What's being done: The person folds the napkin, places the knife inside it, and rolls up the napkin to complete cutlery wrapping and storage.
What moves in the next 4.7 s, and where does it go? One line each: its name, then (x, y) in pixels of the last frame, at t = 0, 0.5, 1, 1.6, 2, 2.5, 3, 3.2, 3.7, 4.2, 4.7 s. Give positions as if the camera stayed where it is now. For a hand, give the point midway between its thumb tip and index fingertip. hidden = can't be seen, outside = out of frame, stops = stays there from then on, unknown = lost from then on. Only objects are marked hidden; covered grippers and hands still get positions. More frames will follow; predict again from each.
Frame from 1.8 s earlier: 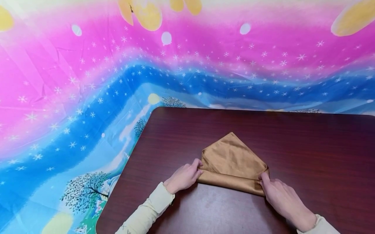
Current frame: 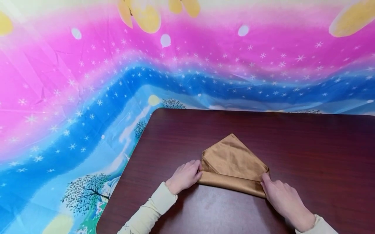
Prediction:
left hand: (203, 172) (204, 175) (203, 178) (205, 184) (205, 184) (202, 181) (202, 178) (202, 177) (202, 176) (203, 171) (203, 170)
right hand: (266, 184) (266, 185) (260, 190) (263, 194) (265, 196) (268, 195) (269, 194) (269, 193) (269, 192) (268, 184) (265, 182)

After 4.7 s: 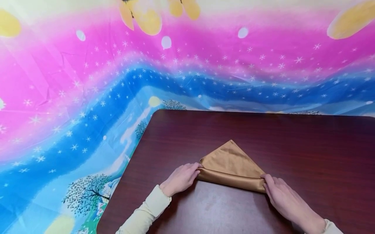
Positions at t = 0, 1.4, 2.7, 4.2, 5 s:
left hand: (203, 170) (200, 170) (200, 173) (203, 179) (201, 178)
right hand: (266, 183) (265, 182) (264, 184) (263, 190) (265, 189)

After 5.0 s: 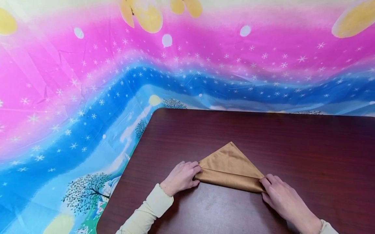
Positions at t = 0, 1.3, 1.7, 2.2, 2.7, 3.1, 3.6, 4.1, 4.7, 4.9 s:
left hand: (201, 178) (200, 172) (201, 169) (201, 166) (201, 165) (202, 167) (204, 167) (205, 171) (202, 173) (202, 174)
right hand: (265, 189) (268, 188) (265, 183) (264, 181) (263, 177) (265, 178) (264, 180) (258, 182) (258, 185) (259, 186)

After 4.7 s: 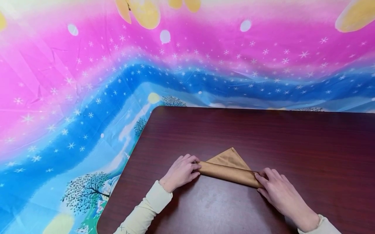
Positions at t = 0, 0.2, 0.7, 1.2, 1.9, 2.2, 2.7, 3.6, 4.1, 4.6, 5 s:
left hand: (202, 171) (202, 173) (200, 171) (198, 170) (200, 167) (200, 165) (201, 161) stops
right hand: (259, 183) (259, 184) (261, 183) (261, 183) (262, 181) (262, 180) (263, 175) (265, 172) (262, 176) (264, 174) (264, 171)

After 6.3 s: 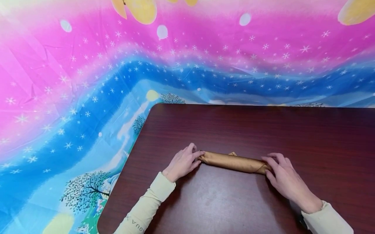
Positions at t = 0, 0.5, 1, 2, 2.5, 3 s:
gold satin napkin: (234, 162) (234, 163) (235, 163) (232, 161) (235, 154) hidden
left hand: (204, 157) (204, 160) (204, 160) (207, 164) (212, 157) unknown

